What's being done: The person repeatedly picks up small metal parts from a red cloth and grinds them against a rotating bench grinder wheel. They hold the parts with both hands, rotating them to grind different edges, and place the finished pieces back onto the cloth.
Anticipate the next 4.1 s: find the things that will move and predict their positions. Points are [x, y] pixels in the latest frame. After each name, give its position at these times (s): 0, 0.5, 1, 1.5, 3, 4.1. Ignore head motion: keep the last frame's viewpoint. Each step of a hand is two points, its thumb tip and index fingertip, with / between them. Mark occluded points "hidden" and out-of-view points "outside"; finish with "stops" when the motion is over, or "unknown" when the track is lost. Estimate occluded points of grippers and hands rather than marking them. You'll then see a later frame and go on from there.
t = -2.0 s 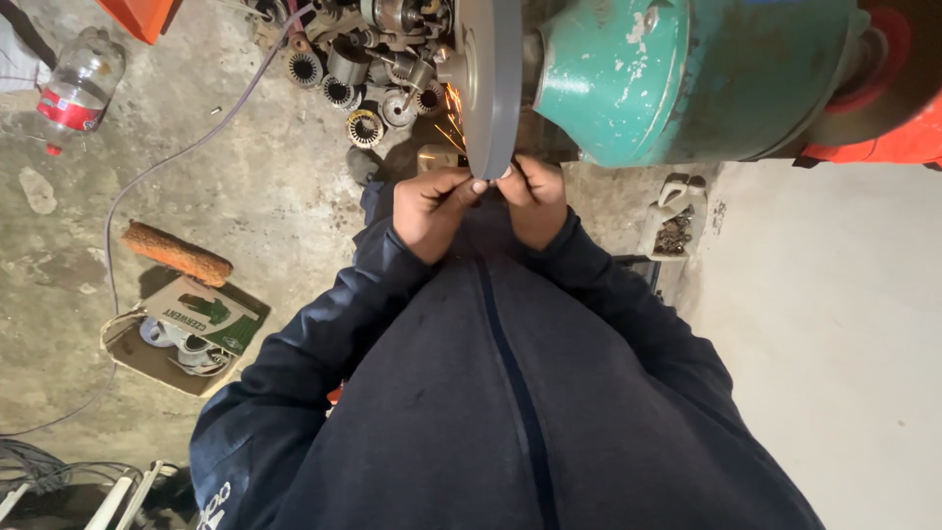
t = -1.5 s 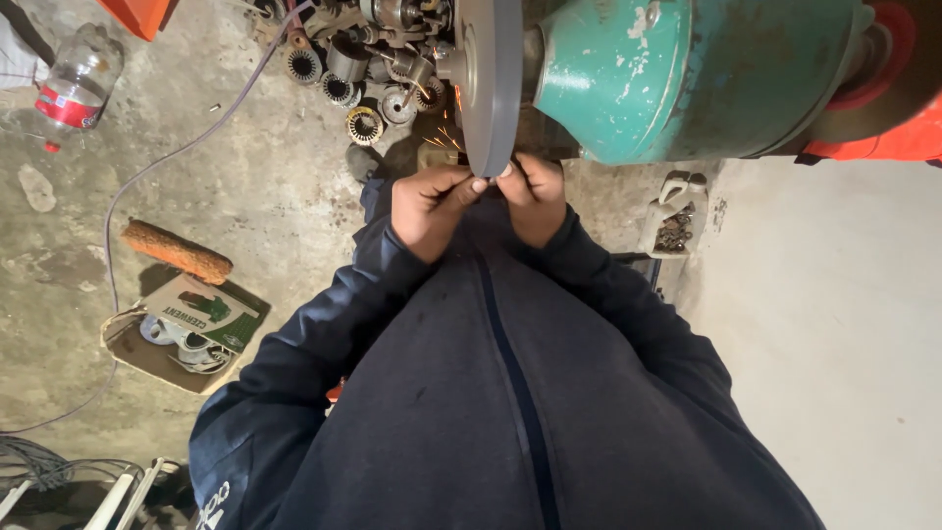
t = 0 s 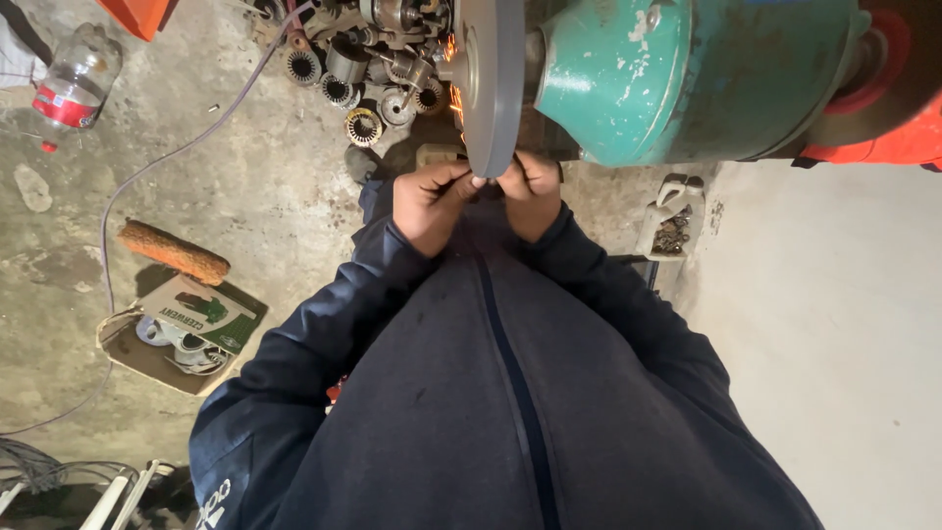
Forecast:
short silver bolt: [490, 180] [487, 180] [487, 177] [491, 178] [493, 234] hidden
left hand: [481, 181]/[483, 171] [480, 189]/[481, 173] [482, 190]/[487, 176] [482, 184]/[488, 177] [485, 246]/[486, 224] [470, 258]/[475, 243]
right hand: [495, 158]/[482, 172] [499, 166]/[492, 182] [503, 164]/[496, 184] [504, 159]/[496, 183] [504, 232]/[504, 223] [480, 258]/[476, 234]

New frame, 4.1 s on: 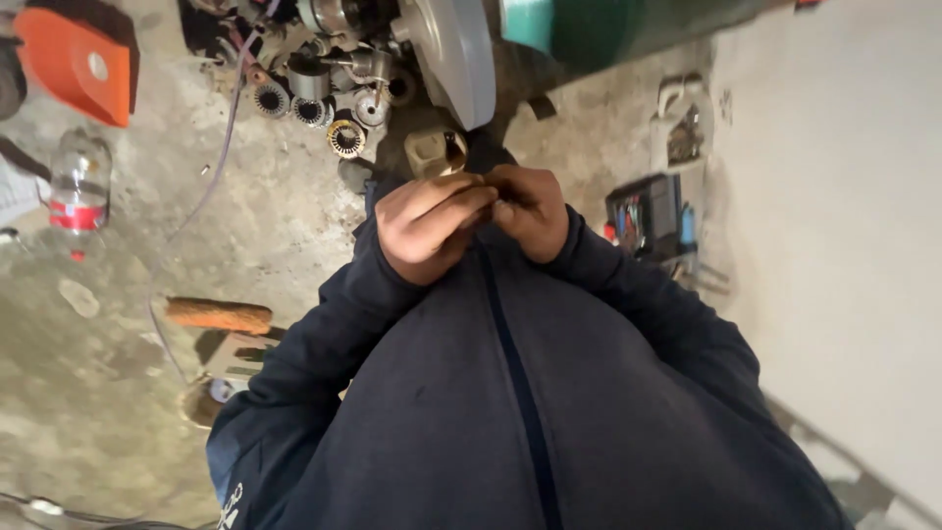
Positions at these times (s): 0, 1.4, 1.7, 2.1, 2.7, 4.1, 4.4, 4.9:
short silver bolt: hidden [756, 435] [791, 413] [838, 281] outside hidden hidden hidden
left hand: [488, 210]/[488, 192] [765, 446]/[773, 447] [796, 423]/[813, 425] [842, 293]/[863, 284] [797, 136]/[796, 112] outside outside outside
right hand: [498, 210]/[487, 191] [731, 420]/[754, 418] [774, 409]/[782, 399] [818, 285]/[821, 275] outside outside outside outside

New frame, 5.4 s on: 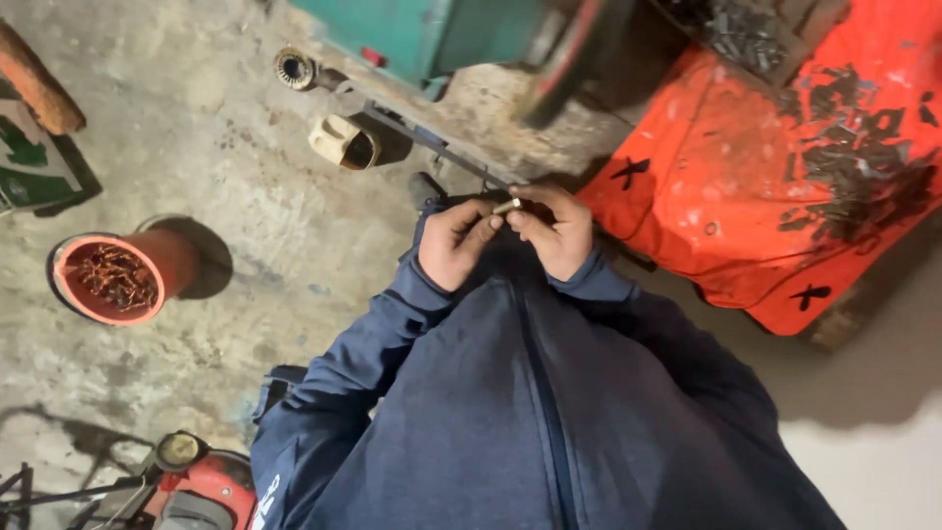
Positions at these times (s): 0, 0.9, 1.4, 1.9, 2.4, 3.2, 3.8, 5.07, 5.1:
hex-head steel bolt: [506, 206] [519, 149] [532, 148] [527, 144] [525, 142] [524, 149] [532, 144] stops
left hand: [496, 220]/[495, 220] [507, 152]/[509, 138] [525, 139]/[527, 135] [519, 135]/[524, 131] [522, 135]/[525, 140] [515, 144]/[514, 137] [522, 141]/[528, 142] [525, 142]/[533, 152] [524, 142]/[532, 150]
right hand: [513, 213]/[515, 192] [538, 155]/[512, 162] [553, 154]/[536, 164] [552, 150]/[534, 172] [551, 144]/[538, 170] [544, 152]/[522, 161] [553, 143]/[538, 163] [556, 141]/[549, 162] [556, 142]/[549, 162]

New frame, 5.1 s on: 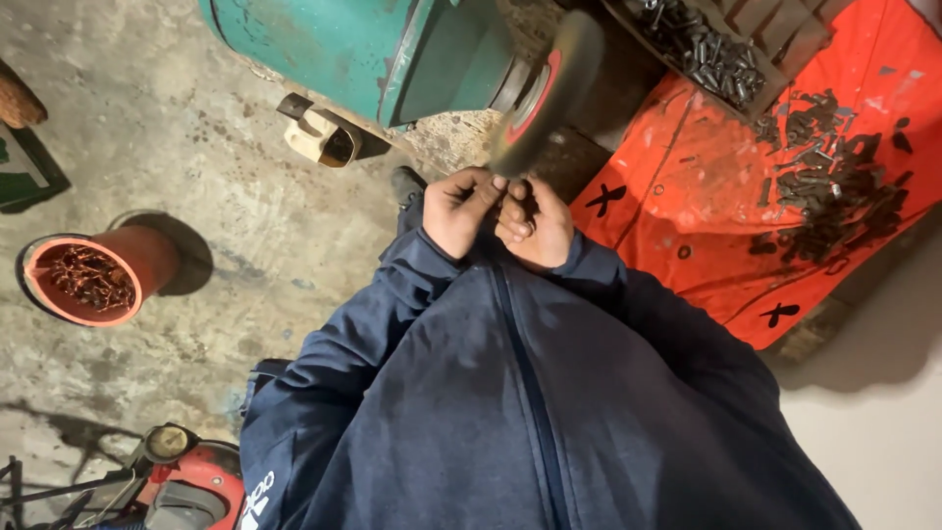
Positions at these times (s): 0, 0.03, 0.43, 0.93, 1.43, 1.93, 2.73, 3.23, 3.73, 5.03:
hex-head steel bolt: [509, 180] [508, 180] [497, 181] [496, 178] [501, 181] [504, 180] [499, 177] [492, 183] [503, 184] [501, 214]
left hand: [496, 182]/[505, 190] [495, 181]/[504, 188] [483, 184]/[497, 183] [486, 184]/[491, 178] [493, 181]/[505, 188] [495, 179]/[508, 188] [488, 185]/[500, 183] [485, 197]/[494, 192] [495, 188]/[502, 192] [493, 224]/[492, 191]
right hand: [531, 174]/[523, 195] [531, 174]/[522, 195] [520, 180]/[502, 197] [519, 181]/[502, 193] [523, 180]/[512, 195] [526, 176]/[516, 192] [525, 174]/[516, 194] [516, 182]/[509, 191] [513, 186]/[502, 187] [503, 217]/[503, 198]

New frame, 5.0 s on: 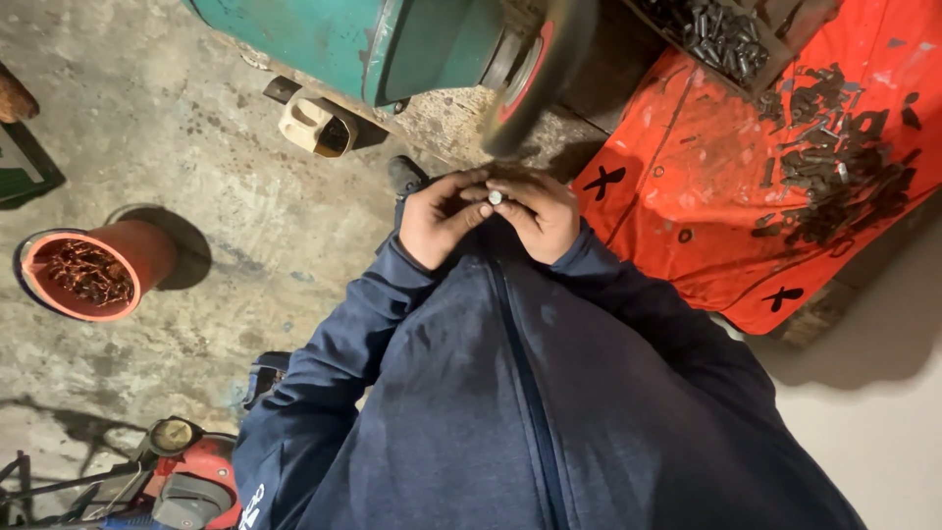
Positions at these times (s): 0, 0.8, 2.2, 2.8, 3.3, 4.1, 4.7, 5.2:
hex-head steel bolt: [495, 197] [492, 182] [486, 167] hidden hidden hidden hidden hidden
left hand: [487, 208]/[485, 174] [474, 188]/[487, 173] [475, 181]/[473, 184] [471, 219]/[468, 213] [465, 242]/[456, 250] [677, 280]/[654, 282] [673, 266]/[656, 266] [581, 254]/[578, 249]
right hand: [497, 200]/[496, 181] [490, 189]/[499, 174] [492, 176]/[491, 176] [539, 176]/[548, 170] unknown

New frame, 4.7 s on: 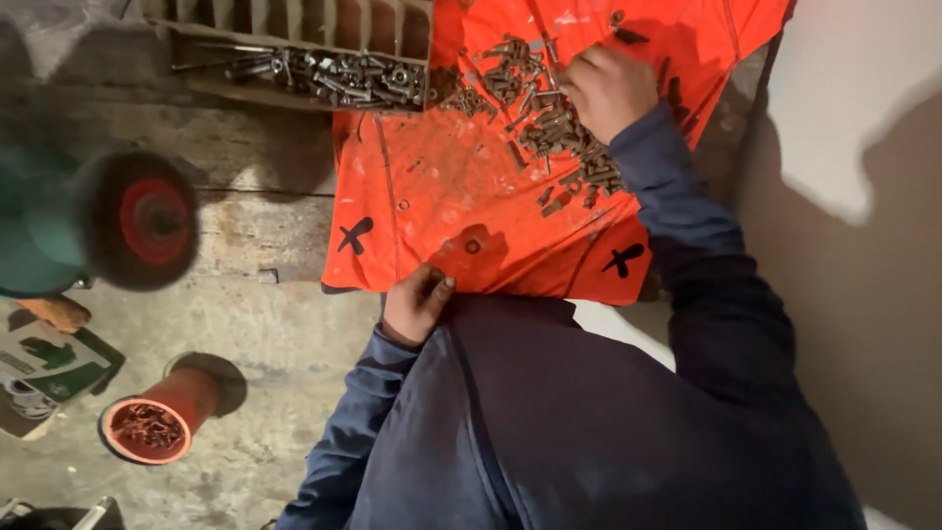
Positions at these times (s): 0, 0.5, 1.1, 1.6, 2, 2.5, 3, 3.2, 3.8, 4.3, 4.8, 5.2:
rusty steel bolt: hidden [335, 309] [220, 326] [202, 279] [195, 283] [199, 288] [203, 293] [204, 289] [204, 282] [199, 287] stops
left hand: [448, 282]/[441, 286] [311, 319]/[312, 313] [201, 345]/[186, 335] [176, 300]/[150, 287] [175, 299]/[148, 283] [175, 295]/[154, 281] [172, 305]/[168, 296] [173, 302]/[170, 296] [180, 292]/[160, 278] [177, 292]/[165, 288] [178, 304]/[179, 298] [178, 303]/[172, 295]
right hand: [561, 90]/[569, 82] [350, 310]/[349, 303] [242, 319]/[246, 326] [241, 268]/[240, 281] [231, 270]/[231, 287] [228, 270]/[231, 285] [228, 285]/[230, 288] [232, 277]/[233, 284] [236, 269]/[226, 282] [220, 271]/[219, 288] [206, 290]/[210, 280] [216, 285]/[215, 279]

